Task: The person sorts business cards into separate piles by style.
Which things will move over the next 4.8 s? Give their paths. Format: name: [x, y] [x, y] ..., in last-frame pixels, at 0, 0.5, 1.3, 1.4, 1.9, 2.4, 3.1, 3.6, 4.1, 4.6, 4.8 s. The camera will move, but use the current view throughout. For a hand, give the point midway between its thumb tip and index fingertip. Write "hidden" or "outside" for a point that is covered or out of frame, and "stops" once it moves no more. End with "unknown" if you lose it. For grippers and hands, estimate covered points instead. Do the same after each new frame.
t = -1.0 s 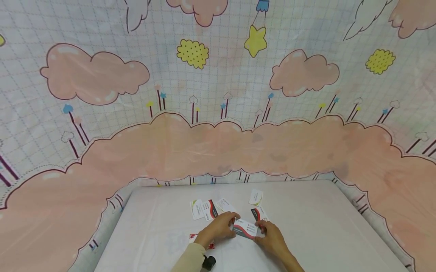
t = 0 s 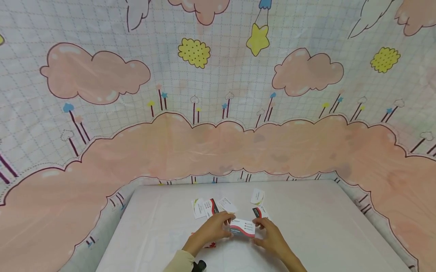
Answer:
red and black wave business card: [243, 227] [238, 229] [234, 235] [234, 235] [234, 236] stops
left hand: [230, 226] [225, 230] [220, 237] [220, 237] [220, 239] [220, 239] [215, 227] [203, 213] [198, 204] stops
right hand: [248, 231] [244, 232] [238, 236] [238, 236] [238, 237] [238, 238] [238, 229] [232, 216] [222, 210] [215, 211] [213, 212]

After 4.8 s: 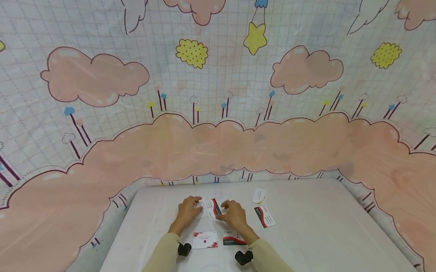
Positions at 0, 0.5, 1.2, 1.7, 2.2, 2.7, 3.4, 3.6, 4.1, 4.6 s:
red and black wave business card: [213, 209] [212, 210] [213, 209] [212, 209] [211, 209] [212, 208] [217, 205] [219, 206] [222, 209] [225, 214]
left hand: [198, 203] [200, 204] [201, 206] [200, 207] [200, 207] [201, 205] [206, 206] [207, 208] [209, 211] [212, 211]
right hand: [214, 212] [214, 214] [214, 213] [214, 213] [213, 214] [214, 213] [218, 211] [220, 211] [223, 213] [226, 216]

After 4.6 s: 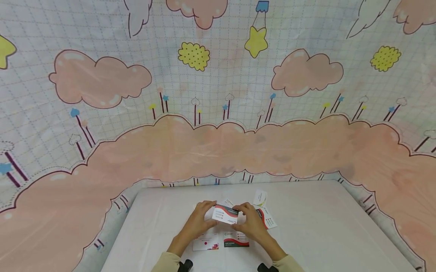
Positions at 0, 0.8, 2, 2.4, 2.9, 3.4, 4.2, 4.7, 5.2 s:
red and black wave business card: [225, 215] [233, 224] [236, 235] [236, 238] [237, 239] [238, 237] [243, 237] stops
left hand: [213, 212] [220, 225] [224, 238] [224, 241] [224, 241] [225, 238] [230, 219] [241, 209] [249, 207]
right hand: [227, 217] [238, 225] [239, 236] [239, 240] [241, 240] [242, 237] [256, 221] [262, 217] [266, 217]

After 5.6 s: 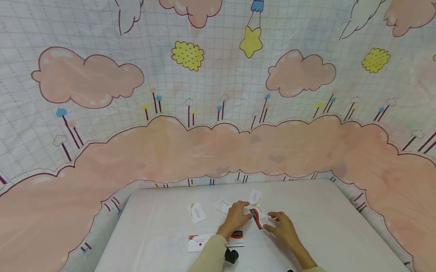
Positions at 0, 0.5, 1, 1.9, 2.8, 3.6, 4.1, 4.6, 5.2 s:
red and black wave business card: [260, 218] [260, 218] [261, 218] [258, 219] [260, 220] [257, 213] [253, 214] [248, 216] [242, 219]
left hand: [246, 209] [247, 211] [248, 213] [244, 216] [248, 217] [244, 210] [241, 211] [236, 214] [231, 218]
right hand: [262, 220] [263, 223] [262, 224] [262, 225] [261, 227] [259, 220] [256, 219] [252, 219] [247, 222]

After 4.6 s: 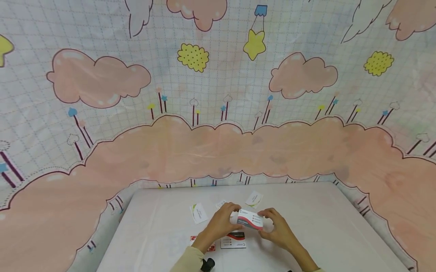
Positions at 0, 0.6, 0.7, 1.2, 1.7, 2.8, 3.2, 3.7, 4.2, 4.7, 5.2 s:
red and black wave business card: [250, 220] [244, 222] [243, 223] [239, 228] [236, 231] [234, 238] [236, 237] [235, 238] stops
left hand: [238, 217] [232, 222] [230, 223] [225, 230] [222, 234] [218, 242] [219, 240] [217, 237] [208, 225] [194, 215] [187, 209]
right hand: [253, 223] [248, 225] [248, 226] [245, 230] [241, 234] [238, 240] [239, 239] [239, 237] [236, 222] [224, 211] [210, 210]

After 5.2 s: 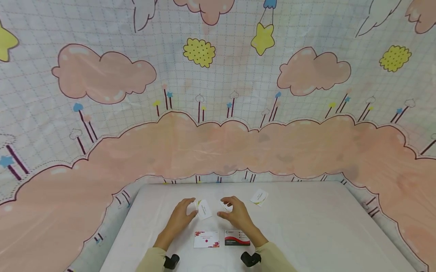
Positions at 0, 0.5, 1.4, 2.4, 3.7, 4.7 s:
white business card with yellow curve: [204, 209] [204, 209] [204, 211] [201, 210] [207, 204] [219, 210]
left hand: [192, 205] [190, 202] [192, 206] [189, 208] [195, 204] [206, 208]
right hand: [214, 207] [204, 208] [204, 214] [203, 214] [210, 208] [222, 213]

